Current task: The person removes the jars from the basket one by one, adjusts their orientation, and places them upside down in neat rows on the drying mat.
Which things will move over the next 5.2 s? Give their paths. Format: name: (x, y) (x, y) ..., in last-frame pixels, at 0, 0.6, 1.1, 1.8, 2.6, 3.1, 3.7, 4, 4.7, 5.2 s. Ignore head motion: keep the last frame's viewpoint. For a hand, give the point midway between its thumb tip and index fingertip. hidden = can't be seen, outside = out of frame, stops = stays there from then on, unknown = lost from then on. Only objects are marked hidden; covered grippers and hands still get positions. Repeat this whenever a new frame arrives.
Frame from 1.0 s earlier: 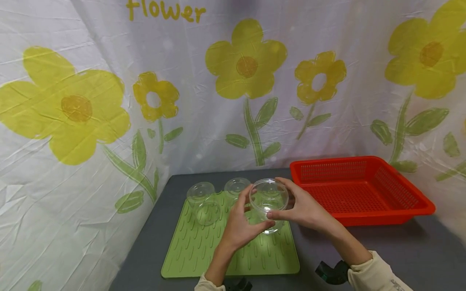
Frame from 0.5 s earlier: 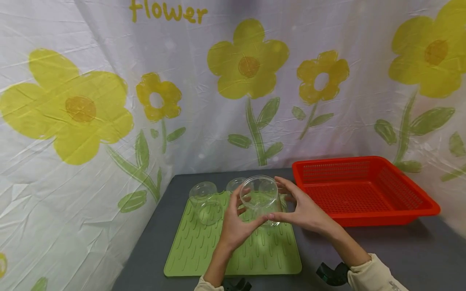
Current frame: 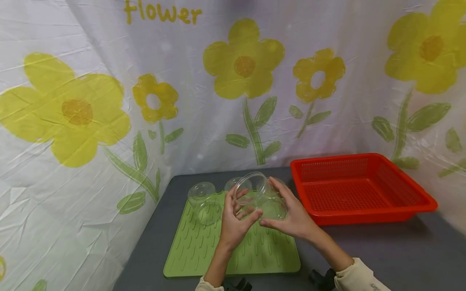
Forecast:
clear plastic jar: (260, 198) (261, 199) (263, 203) (262, 209) (257, 208) (256, 209) (255, 210) (255, 211) (259, 214) (262, 216)
left hand: (244, 196) (244, 197) (244, 191) (255, 196) (239, 194) (235, 195) (233, 194) (239, 197) (260, 219) (259, 220)
right hand: (260, 199) (262, 201) (261, 205) (259, 211) (265, 206) (264, 207) (263, 208) (262, 209) (261, 213) (257, 214)

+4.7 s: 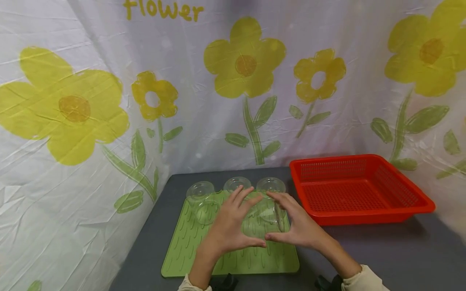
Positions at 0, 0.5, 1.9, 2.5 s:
clear plastic jar: (259, 214) (261, 216) (262, 207) (268, 224)
left hand: (260, 219) (259, 220) (251, 211) (236, 211)

